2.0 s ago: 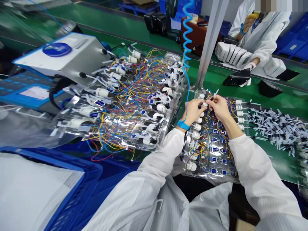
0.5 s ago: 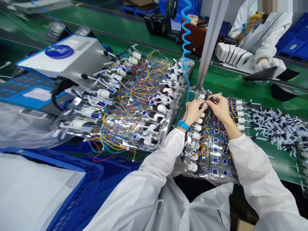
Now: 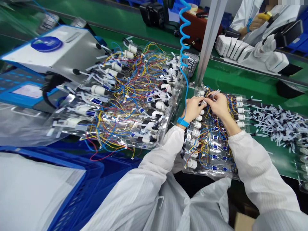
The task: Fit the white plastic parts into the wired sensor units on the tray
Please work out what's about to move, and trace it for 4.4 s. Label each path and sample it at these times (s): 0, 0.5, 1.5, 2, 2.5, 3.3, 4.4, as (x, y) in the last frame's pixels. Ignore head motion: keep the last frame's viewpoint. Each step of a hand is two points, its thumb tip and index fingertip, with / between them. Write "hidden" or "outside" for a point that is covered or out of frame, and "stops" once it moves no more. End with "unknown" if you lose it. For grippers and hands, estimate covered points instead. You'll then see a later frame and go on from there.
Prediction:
black connector with white tubes: (211, 96) (208, 91) (203, 89) hidden hidden hidden hidden
white cylindrical wired pump: (203, 103) (202, 100) (200, 95) (202, 99) hidden hidden hidden
left hand: (205, 104)/(207, 101) (205, 102)/(205, 97) (201, 96)/(203, 94) (203, 101)/(202, 99) (203, 98)/(203, 97) (202, 98)/(204, 96) (202, 98)/(205, 93)
right hand: (205, 99)/(207, 97) (206, 101)/(208, 96) (206, 96)/(205, 86) (220, 112)/(221, 110) (275, 122)/(270, 122) (258, 142)/(260, 146) (267, 148)/(267, 148)

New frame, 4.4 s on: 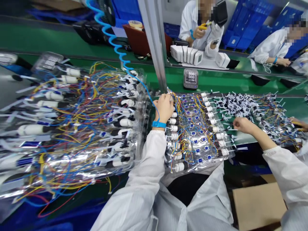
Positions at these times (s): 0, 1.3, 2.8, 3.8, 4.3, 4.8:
black connector with white tubes: (232, 126) (179, 80) (177, 89) (174, 89) (176, 91) (177, 94)
left hand: (171, 102)/(173, 97) (173, 101)/(178, 99) (173, 102)/(179, 103) (175, 99)/(175, 95) (176, 100)/(176, 98) (175, 100)/(176, 99)
right hand: (236, 126)/(236, 125) (175, 85)/(178, 88) (171, 92)/(176, 95) (173, 93)/(175, 94) (172, 94)/(177, 94) (174, 97)/(175, 96)

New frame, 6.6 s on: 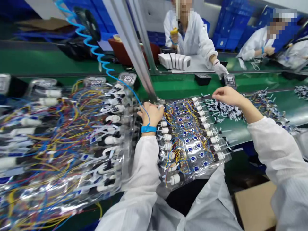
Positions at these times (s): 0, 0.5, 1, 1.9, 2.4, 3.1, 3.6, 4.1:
black connector with white tubes: hidden (217, 115) (237, 111) (166, 89) (170, 92) (169, 93) (169, 93) (169, 96)
white cylindrical wired pump: (160, 107) (161, 104) (162, 103) (166, 101) stops
left hand: (162, 106)/(159, 108) (163, 108)/(164, 104) (164, 104)/(166, 99) (170, 103)/(169, 100) stops
right hand: (213, 98)/(213, 100) (216, 117)/(217, 116) (236, 106)/(235, 104) (164, 97)/(167, 95) (166, 99)/(169, 96) (166, 100)/(168, 97) (168, 98)/(168, 96) (168, 99)/(167, 98)

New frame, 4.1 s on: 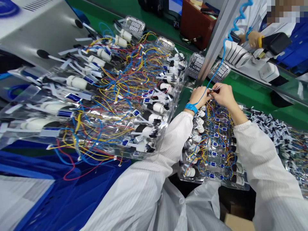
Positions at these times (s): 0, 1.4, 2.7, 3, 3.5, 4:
white pump unit with tubes and wires: (191, 172) (191, 172) (191, 172) (191, 172) (194, 200) (190, 200)
left hand: (212, 96)/(210, 95) (212, 84)/(214, 90) outside (175, 176)/(176, 162) (165, 215)/(170, 210) (168, 199)/(168, 198)
right hand: (212, 93)/(212, 92) (221, 105)/(218, 101) (208, 170)/(208, 164) (213, 176)/(215, 174) (215, 177)/(218, 175) (197, 162)/(198, 154)

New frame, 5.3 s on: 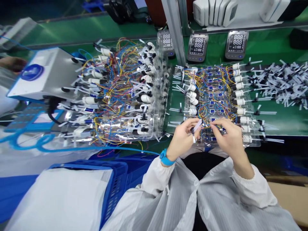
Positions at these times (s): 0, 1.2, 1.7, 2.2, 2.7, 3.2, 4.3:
white pump unit with tubes and wires: (192, 131) (189, 132) (190, 132) (191, 132) (181, 137) (191, 138) (183, 119)
left hand: (203, 127)/(201, 122) (203, 129)/(202, 129) (201, 129)/(202, 127) (201, 128)/(203, 127) (191, 134)/(188, 126) (202, 135)/(204, 127) (202, 113)/(197, 111)
right hand: (212, 125)/(210, 126) (206, 123)/(205, 124) (205, 134)/(203, 135) (207, 129)/(202, 126) (207, 124)/(207, 126) (205, 128)/(206, 129) (227, 118)/(223, 117)

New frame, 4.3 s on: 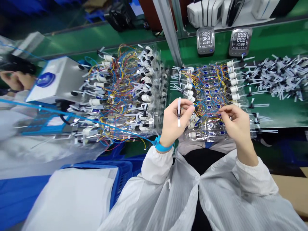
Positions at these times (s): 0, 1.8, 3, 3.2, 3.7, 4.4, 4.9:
white pump unit with tubes and wires: (180, 114) (192, 150) (175, 143) (184, 136) (182, 130) (170, 118) (177, 104)
left hand: (196, 106)/(192, 106) (182, 152)/(190, 151) (183, 139)/(184, 136) (195, 131)/(194, 126) (192, 126)/(190, 126) (183, 113)/(181, 115) (191, 97)/(187, 99)
right hand: (221, 112)/(218, 111) (193, 123)/(193, 124) (204, 131)/(203, 132) (203, 135)/(201, 137) (201, 121)/(197, 122) (221, 85)/(222, 90) (202, 66)/(211, 73)

